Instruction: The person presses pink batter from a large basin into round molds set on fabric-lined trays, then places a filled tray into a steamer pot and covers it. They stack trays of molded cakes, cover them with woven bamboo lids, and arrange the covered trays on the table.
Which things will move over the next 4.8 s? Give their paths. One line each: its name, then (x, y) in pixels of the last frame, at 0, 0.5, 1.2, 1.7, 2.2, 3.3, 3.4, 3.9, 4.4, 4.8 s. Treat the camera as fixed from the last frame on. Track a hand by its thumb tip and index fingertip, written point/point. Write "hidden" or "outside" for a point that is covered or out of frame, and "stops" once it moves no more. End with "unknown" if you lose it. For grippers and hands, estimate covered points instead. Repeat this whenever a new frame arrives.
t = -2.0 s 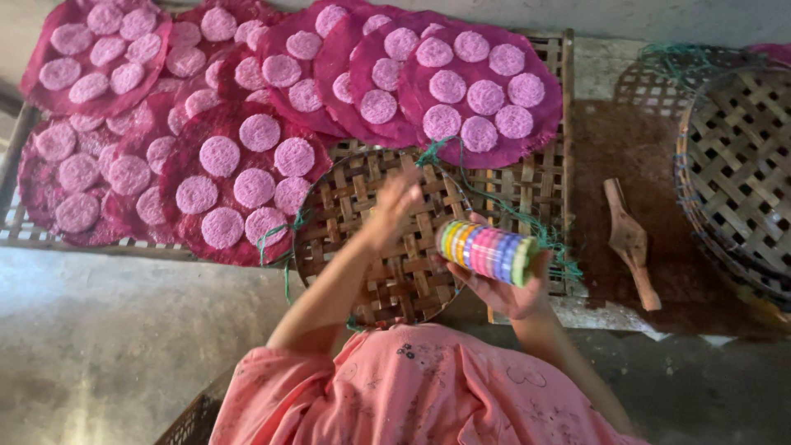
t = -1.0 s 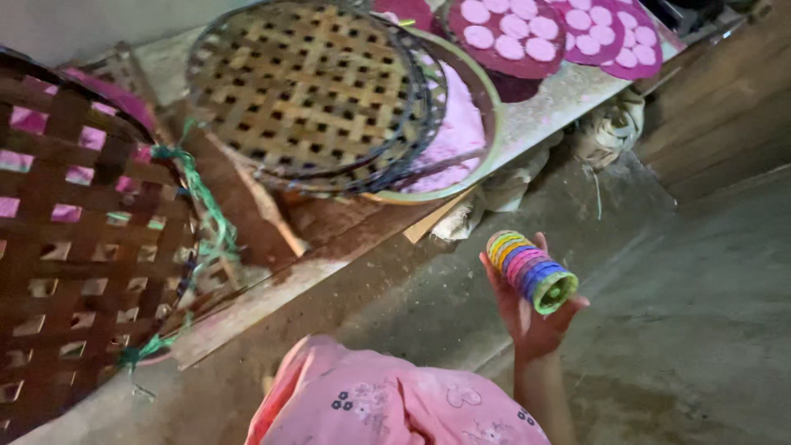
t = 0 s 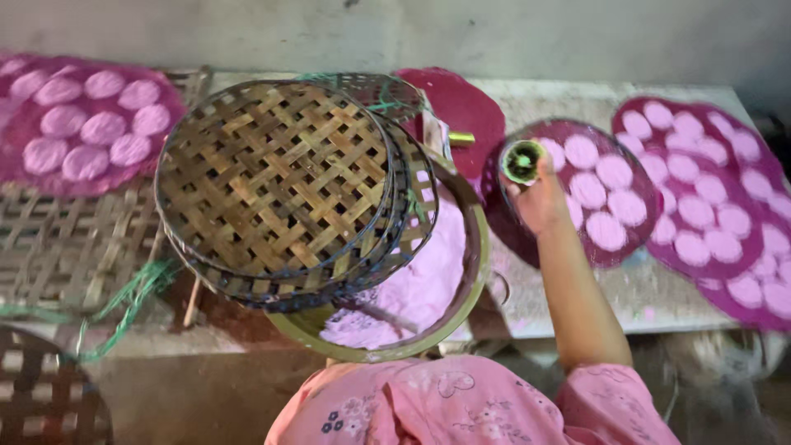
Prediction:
stack of multicolored plastic molds: (524, 163) (440, 102) (464, 118) stops
woven bamboo tray with green strings: (37, 396) outside (136, 388) (520, 193) outside (626, 271) (607, 259) (630, 238) (595, 213) (583, 225)
dark red cloth with eight pink cakes: (583, 189) (583, 189) (583, 189) (583, 189) (583, 189) (636, 217) (641, 233) (633, 239) (588, 217) (571, 225)
left hand: (336, 291)/(340, 250) (367, 280)/(350, 246) outside (276, 146)/(334, 138) (550, 305)/(557, 319) (661, 267)/(662, 257) (675, 290)/(676, 280) (503, 188)/(480, 178) (497, 222)/(478, 214) (481, 234)/(466, 226)
right hand: (547, 157)/(532, 140) (437, 85)/(465, 77) (446, 182)/(410, 141) (639, 270)/(622, 251) outside (665, 325)/(676, 296) (650, 316)/(662, 290) (684, 307)/(694, 285) (619, 278)/(630, 265) (591, 309)/(591, 299)

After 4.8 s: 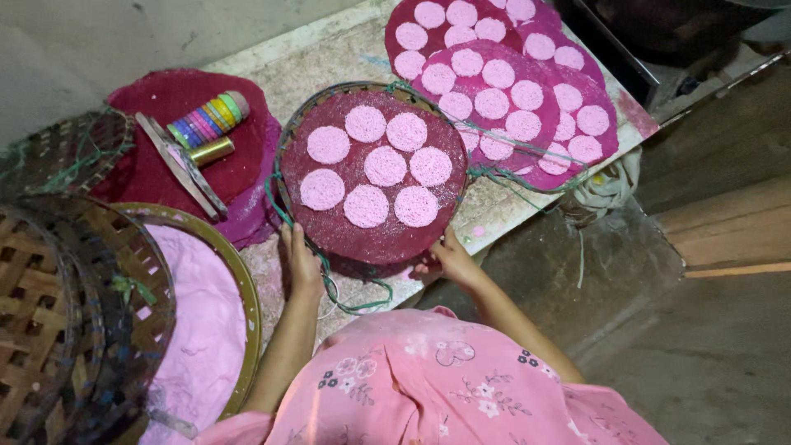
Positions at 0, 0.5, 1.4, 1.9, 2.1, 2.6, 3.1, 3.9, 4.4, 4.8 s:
woven bamboo tray with green strings: (372, 177) (369, 177) (368, 174) (365, 172) (358, 168) stops
dark red cloth with eight pink cakes: (374, 176) (368, 175) (358, 173) (371, 177) (369, 177) (365, 169) (359, 165) stops
small yellow plastic mold: hidden hidden hidden hidden hidden hidden hidden (251, 119) (295, 141) (364, 233)
left hand: (296, 227)/(289, 220) (289, 242)/(309, 233) (264, 219)/(275, 205) (286, 230)/(300, 222) (298, 238)/(295, 230) (290, 236)/(290, 223) (295, 255)/(275, 245) (292, 234)/(273, 220) (304, 254)/(287, 240) (315, 251)/(298, 236)
right hand: (430, 243)/(430, 232) (482, 195)/(484, 156) (520, 287)/(497, 274) (466, 169)/(463, 154) (407, 115)/(403, 102) (381, 95)/(380, 81) (232, 120)/(205, 81) (257, 135)/(236, 115) (305, 165)/(288, 132) (378, 255)/(347, 220)

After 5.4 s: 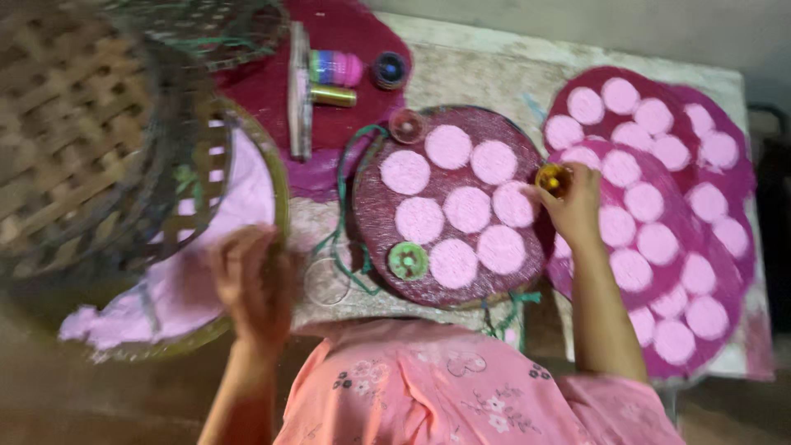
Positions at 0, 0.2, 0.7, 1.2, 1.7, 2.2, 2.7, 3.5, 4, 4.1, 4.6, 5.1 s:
round woven bamboo tray with dark rim: (47, 124) (47, 124) (33, 104) (148, 68) (453, 200) (458, 207) stops
magenta cloth with nine pink cakes: (618, 226) (618, 226) (618, 226) (618, 226) (618, 226) (618, 226) (618, 226) (593, 220) (608, 220) (623, 221) outside (492, 209)
left hand: (271, 255)/(261, 236) (22, 263)/outside outside (28, 175)/outside (334, 197)/(336, 170) (329, 186)/(320, 159) (558, 155)/(565, 146) (522, 161)/(521, 145) (557, 147)/(556, 141) (583, 141)/(580, 135) (751, 125)/(750, 107) (383, 150)/(377, 145)
right hand: (533, 190)/(570, 166) (550, 181)/(588, 156) (554, 170)/(567, 152) (560, 195)/(571, 169) (556, 235)/(568, 214) (563, 245)/(581, 227) (661, 241)/(670, 239) (653, 219)/(660, 221) (682, 207)/(685, 211) (708, 210)/(711, 211) outside (601, 151)/(606, 150)

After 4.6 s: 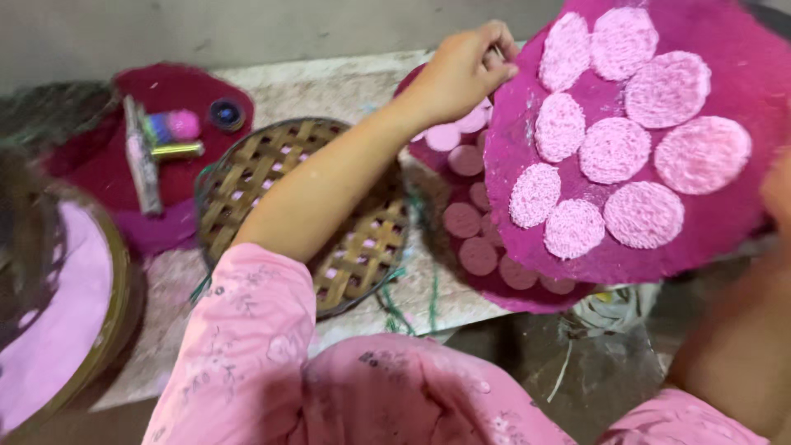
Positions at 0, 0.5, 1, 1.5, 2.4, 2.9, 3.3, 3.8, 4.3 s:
magenta cloth with nine pink cakes: (614, 150) (318, 211) (317, 206) (336, 204) (315, 204) stops
round woven bamboo tray with blue ties: (12, 241) (12, 241) (12, 241) (12, 241) (12, 241) (12, 241) (12, 241) (12, 241) outside
small dark blue plastic mold: (225, 114) (225, 114) (225, 114) (225, 114) (232, 116) (227, 217) (318, 299) (389, 159) (389, 135)
left hand: (508, 75)/(501, 61) (226, 189)/(222, 186) (230, 213)/(214, 204) (245, 248)/(239, 244) (211, 271)/(203, 257) (244, 261)/(217, 236) (263, 253)/(207, 217) (229, 262)/(183, 230) outside
right hand: (751, 114)/(753, 118) (420, 132)/(423, 130) (424, 152)/(427, 149) (452, 221)/(452, 225) (234, 139)/(216, 100) (248, 243)/(216, 207) (336, 322)/(292, 284) (370, 190)/(385, 144) (402, 138)/(413, 102)

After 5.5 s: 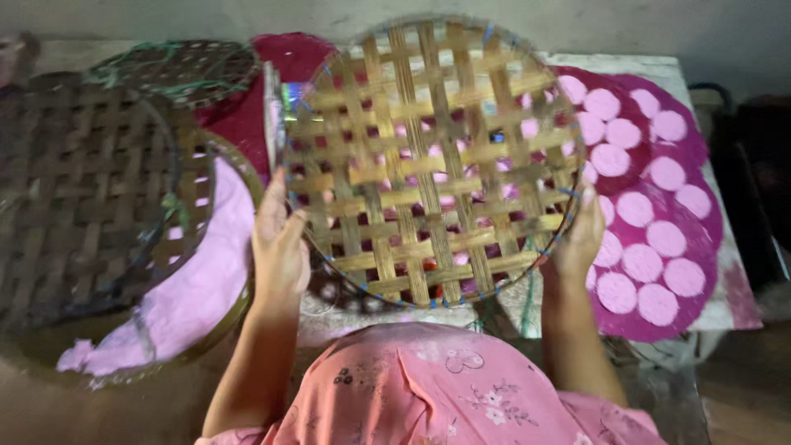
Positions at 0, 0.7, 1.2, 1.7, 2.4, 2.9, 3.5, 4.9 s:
woven bamboo tray with green strings: hidden hidden hidden (478, 197) (443, 180) (440, 180) (447, 181) (474, 166)
dark red cloth with eight pink cakes: hidden hidden hidden (487, 207) (457, 199) (460, 193) (475, 186) (491, 147)
round woven bamboo tray with dark rim: hidden hidden hidden (390, 219) (359, 245) (363, 241) (379, 234) (390, 220)
magenta cloth with nine pink cakes: (463, 185) (463, 185) (463, 185) (457, 226) (363, 243) (368, 239) (382, 233) (395, 220)
round woven bamboo tray with blue ties: (433, 161) (418, 204) (436, 202) (382, 217) (354, 243) (363, 241) (376, 235) (391, 217)
small yellow plastic mold: hidden hidden hidden (489, 180) (482, 188) (506, 172) stops
small dark blue plastic mold: hidden (502, 135) (502, 135) (422, 171) hidden hidden hidden hidden
small orange plastic mold: (429, 263) (429, 263) hidden hidden hidden hidden hidden (383, 295)
left hand: (303, 212)/(279, 167) (313, 235)/(296, 201) (510, 149)/(521, 123) (513, 55)/(514, 36) (248, 329)/(258, 312) (264, 298)/(287, 285) (263, 293)/(285, 274) (293, 239)/(300, 227)
right hand: (590, 191)/(567, 171) (517, 227)/(525, 211) (657, 162)/(660, 158) (546, 155)/(555, 128) (469, 166)/(468, 146) (484, 136)/(478, 120) (498, 144)/(477, 123) (517, 201)/(505, 207)

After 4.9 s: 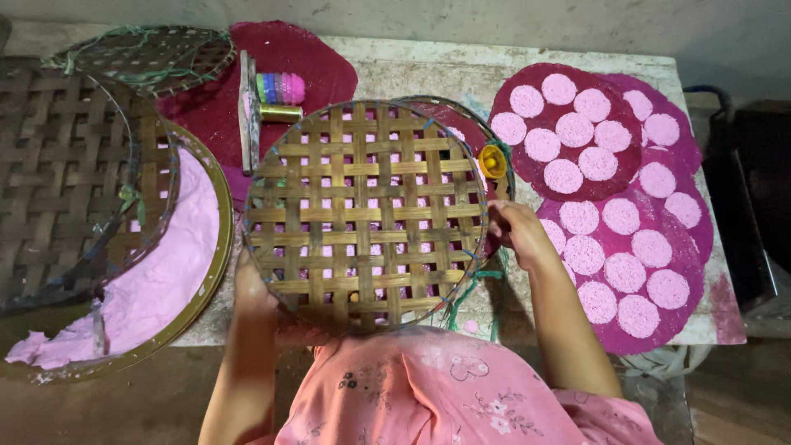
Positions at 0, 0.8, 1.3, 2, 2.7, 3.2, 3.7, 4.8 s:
woven bamboo tray with green strings: (451, 167) (423, 216) (423, 216) hidden hidden hidden hidden hidden
dark red cloth with eight pink cakes: (470, 148) (439, 238) (439, 238) hidden hidden hidden hidden hidden
round woven bamboo tray with dark rim: (366, 220) (366, 137) (367, 105) hidden hidden hidden hidden hidden
magenta cloth with nine pink cakes: (371, 220) (369, 138) (370, 105) (414, 198) (416, 195) hidden hidden hidden
round woven bamboo tray with blue ties: (365, 218) (366, 132) (367, 100) (411, 193) (414, 187) stops
magenta cloth with nine pink cakes: (618, 269) (618, 269) (618, 269) (618, 269) (618, 269) (618, 269) (605, 270) (490, 167)
small yellow plastic mold: (493, 162) (513, 170) (510, 169) hidden hidden hidden hidden hidden
small orange plastic mold: (355, 298) (340, 219) (343, 183) hidden hidden hidden hidden hidden
left hand: (262, 238)/(270, 225) (248, 172)/(266, 164) (235, 135)/(251, 124) (315, 217)/(319, 208) (295, 216)/(292, 201) (552, 233)/(565, 216) (544, 209)/(522, 184) (373, 126)/(367, 119)
right hand: (496, 204)/(485, 210) (533, 158)/(521, 148) (521, 189)/(512, 175) (518, 225)/(509, 218) (526, 225)/(525, 214) (679, 297)/(689, 296) (673, 314)/(677, 318) (621, 122)/(620, 127)

